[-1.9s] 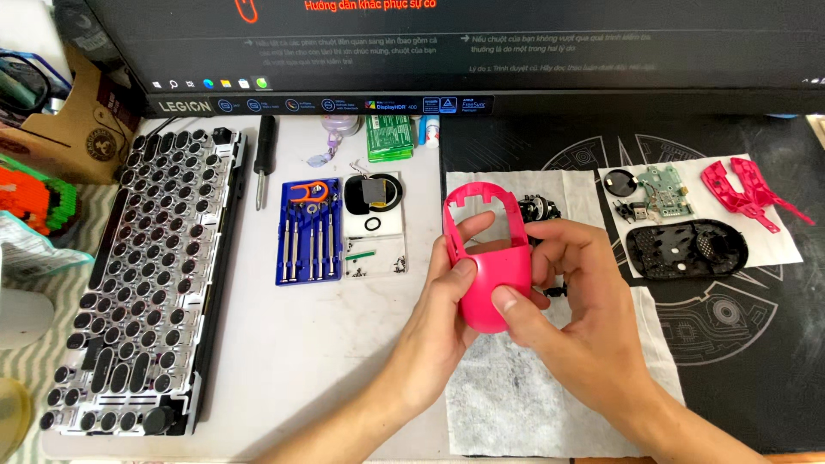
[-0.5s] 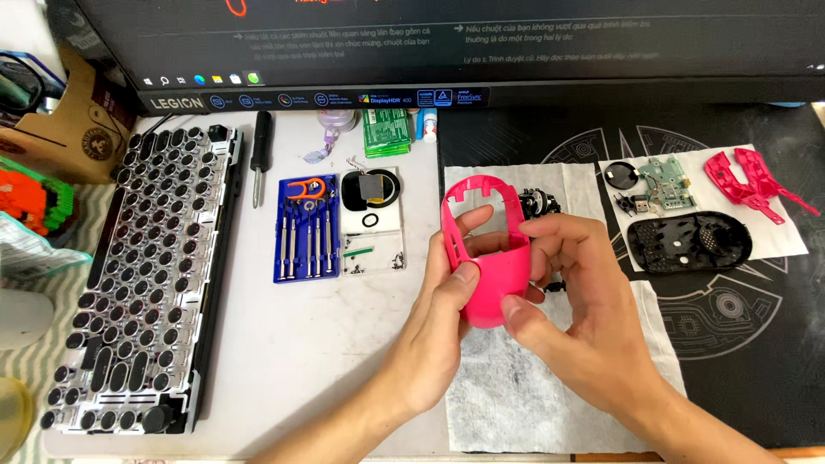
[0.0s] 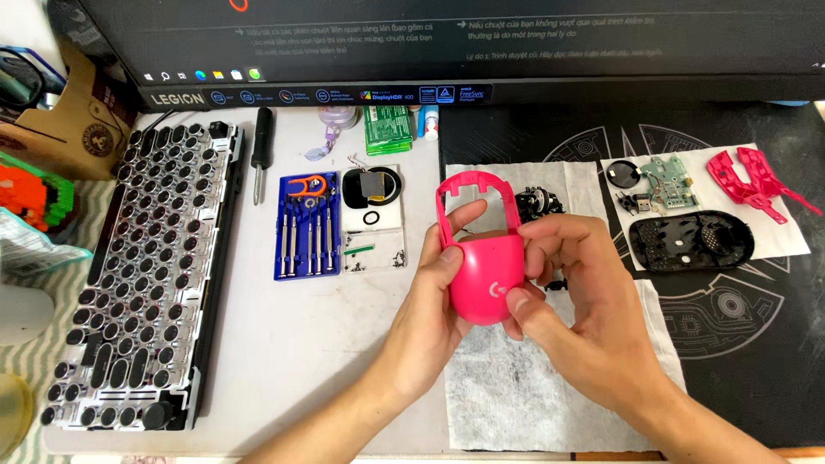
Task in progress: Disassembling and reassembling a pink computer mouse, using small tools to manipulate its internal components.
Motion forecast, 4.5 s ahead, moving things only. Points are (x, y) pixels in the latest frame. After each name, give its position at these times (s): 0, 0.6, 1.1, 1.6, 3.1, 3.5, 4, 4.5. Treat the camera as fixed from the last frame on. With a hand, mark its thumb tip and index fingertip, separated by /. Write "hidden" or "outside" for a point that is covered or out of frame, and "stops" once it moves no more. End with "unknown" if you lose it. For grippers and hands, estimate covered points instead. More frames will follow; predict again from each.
pink mouse top shell: (483, 255) (489, 256) (489, 257) (491, 258) (480, 254) (479, 255) (478, 252) (534, 239)
left hand: (456, 249)/(485, 208) (464, 259)/(489, 208) (465, 260)/(489, 209) (471, 262)/(492, 209) (447, 239)/(484, 208) (449, 240)/(486, 209) (445, 238)/(489, 206) (459, 266)/(468, 203)
right hand: (514, 290)/(524, 237) (510, 301)/(531, 242) (511, 302)/(530, 243) (513, 300)/(531, 245) (525, 286)/(525, 233) (522, 286)/(523, 239) (518, 289)/(521, 245) (514, 287)/(538, 209)

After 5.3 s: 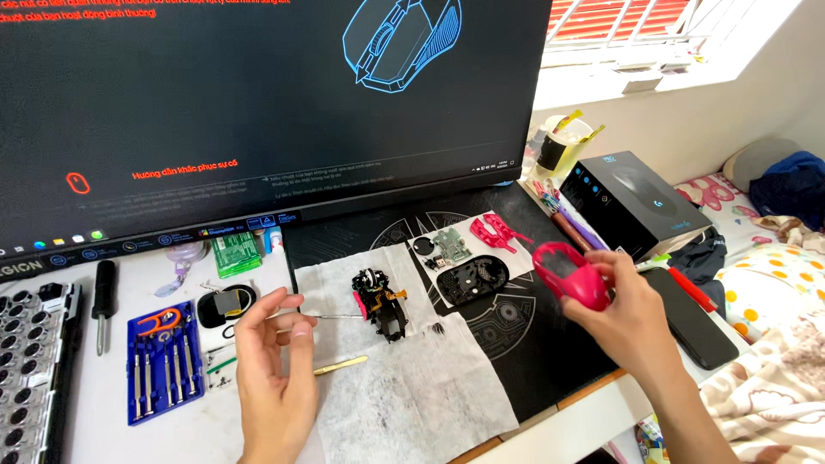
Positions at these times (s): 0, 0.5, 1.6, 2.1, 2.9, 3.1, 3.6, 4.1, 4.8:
pink mouse top shell: (572, 276) (549, 276) (547, 276) (484, 268) (464, 283) (478, 272) stops
black inner mouse frame: (382, 304) (382, 304) (382, 304) (382, 304) (382, 304) (382, 304) (387, 285) (299, 313) (277, 321)
small pink side-button piece: (360, 304) (360, 304) (360, 304) (360, 304) (360, 304) (360, 304) (361, 296) (306, 296) (283, 299)
left hand: (300, 326)/(285, 294) (300, 326)/(284, 292) (300, 329)/(288, 293) (294, 324)/(282, 292) (284, 322)/(274, 289) (281, 322)/(267, 290) (268, 314)/(257, 285) (220, 303)/(290, 270) (213, 290)/(271, 275)
right hand: (567, 307)/(585, 262) (545, 299)/(566, 263) (534, 298)/(556, 258) (506, 285)/(465, 253) (442, 305)/(442, 278) (387, 343)/(405, 301) (393, 310)/(414, 285) (331, 312)/(332, 320) (355, 318)/(352, 316)

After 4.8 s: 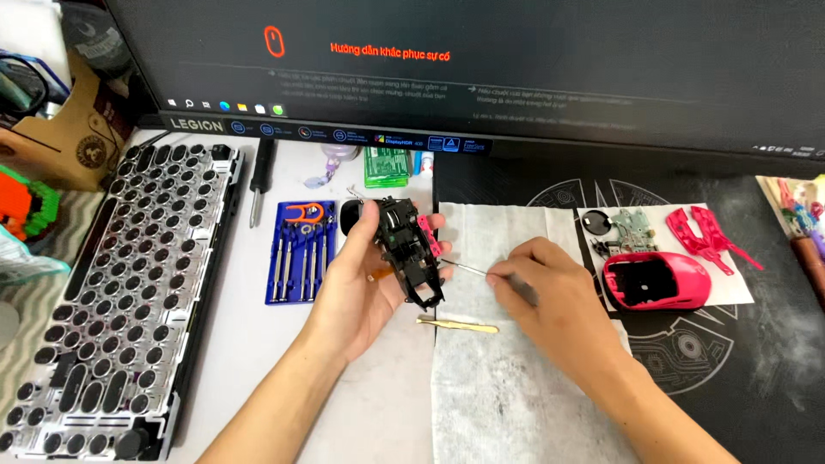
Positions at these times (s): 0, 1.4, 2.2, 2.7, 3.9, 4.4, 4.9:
black inner mouse frame: (409, 251) (442, 296) (440, 292) (440, 290) (440, 291) (453, 295) (454, 297)
thin silver precision screwdriver: (482, 272) (510, 298) (510, 288) (510, 287) (507, 287) (519, 280) (522, 284)
small pink side-button piece: (429, 236) (469, 293) (467, 286) (467, 284) (465, 283) (473, 283) (475, 285)
left hand: (369, 206)/(422, 203) (416, 233)/(478, 249) (413, 239)/(469, 244) (421, 237)/(476, 246) (418, 238)/(475, 243) (440, 259)/(480, 246) (437, 253)/(482, 247)
right hand: (495, 281)/(491, 277) (516, 302)/(530, 304) (510, 289)/(508, 282) (512, 288)/(510, 284) (510, 288)/(508, 287) (515, 281)/(506, 288) (517, 284)/(508, 292)

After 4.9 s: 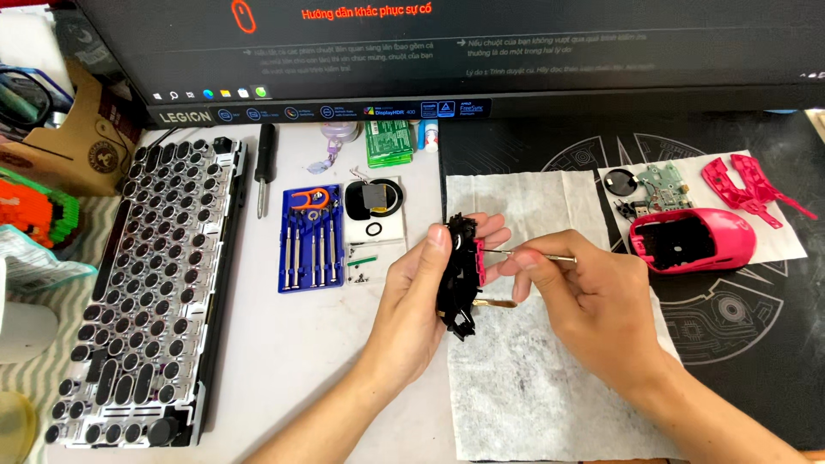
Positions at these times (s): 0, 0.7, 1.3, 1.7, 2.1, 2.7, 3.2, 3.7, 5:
black inner mouse frame: (459, 275) (453, 274) (455, 275) (464, 281) (462, 280) (425, 255) (431, 259) (330, 246) (438, 270)
thin silver precision screwdriver: (534, 255) (526, 256) (523, 256) (531, 261) (530, 258) (534, 253) (533, 258) (531, 256) (519, 276)
small pink side-button piece: (481, 260) (475, 261) (478, 263) (486, 270) (485, 269) (449, 242) (458, 250) hidden (466, 257)
left hand: (438, 230)/(489, 219) (442, 228)/(484, 221) (444, 229)/(489, 223) (455, 235)/(497, 230) (445, 227)/(495, 230) (472, 259)/(456, 218) (483, 262)/(464, 227) (355, 260)/(362, 230) (402, 215)/(467, 217)
right hand: (528, 256)/(519, 265) (527, 260)/(514, 256) (510, 268)/(498, 235) (515, 262)/(516, 266) (511, 259)/(503, 253) (518, 257)/(511, 260) (510, 266)/(508, 260) (514, 260)/(510, 260) (501, 280)/(504, 277)

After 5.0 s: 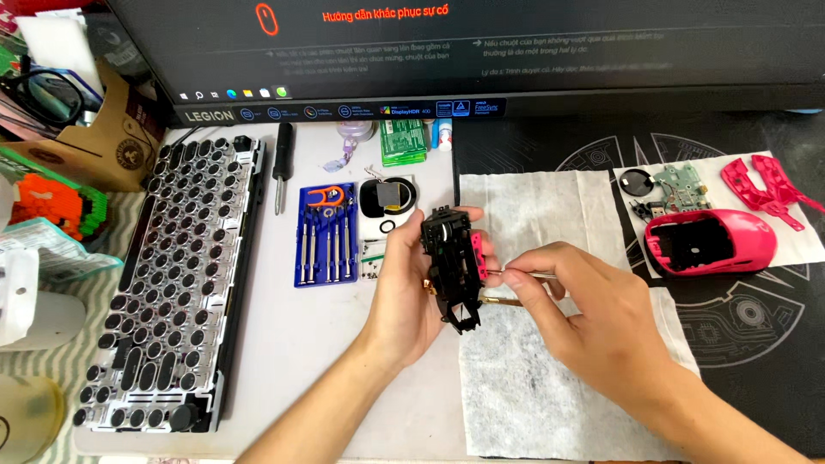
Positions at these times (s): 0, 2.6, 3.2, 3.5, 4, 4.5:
black inner mouse frame: (451, 267) hidden (433, 257) (437, 253) (445, 254) (447, 255)
thin silver precision screwdriver: (532, 275) (404, 238) (511, 229) (514, 261) (519, 262) (523, 263)
small pink side-button piece: (480, 255) hidden (461, 246) (463, 238) (469, 240) (471, 241)
right hand: (514, 278)/(518, 275) (387, 248)/(376, 245) (521, 236)/(511, 232) (507, 266)/(500, 261) (512, 265)/(505, 260) (513, 265)/(508, 260)

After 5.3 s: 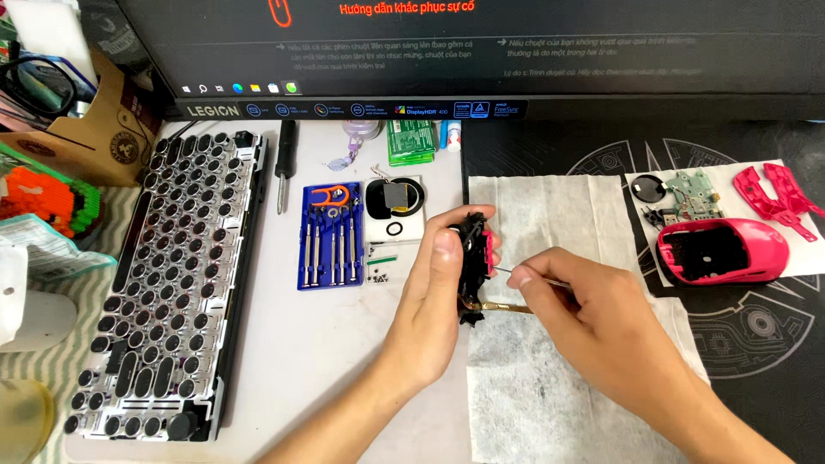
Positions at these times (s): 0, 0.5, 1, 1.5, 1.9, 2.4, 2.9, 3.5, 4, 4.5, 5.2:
black inner mouse frame: (472, 267) (463, 270) (466, 270) (462, 267) (448, 261) (425, 241) (350, 249) (446, 263) (465, 278) (455, 271) (444, 263)
thin silver precision screwdriver: (538, 278) (499, 277) (502, 273) (532, 277) (535, 270) (536, 269) (536, 262) (554, 256) (564, 267) (574, 257) hidden
small pink side-button piece: (489, 253) (483, 258) (486, 258) (483, 256) (468, 249) (458, 239) (364, 258) (481, 253) (510, 264) (510, 254) (512, 266)
left hand: (442, 237)/(491, 215) (432, 217)/(489, 217) (429, 216)/(493, 216) (425, 213)/(488, 213) (424, 208)/(472, 202) (476, 259)/(456, 204) (368, 273)/(385, 228) (420, 192)/(486, 208) (437, 197)/(508, 227) (426, 190)/(498, 218) (487, 278)/(493, 217)
right hand: (521, 279)/(519, 303) (513, 282)/(540, 306) (517, 280)/(538, 294) (520, 278)/(517, 280) (522, 275)/(519, 272) (520, 275)/(520, 269) (524, 268)/(520, 268) (531, 259)/(521, 253) (521, 266)/(515, 242) (532, 257)/(528, 253) (531, 272)/(535, 265)

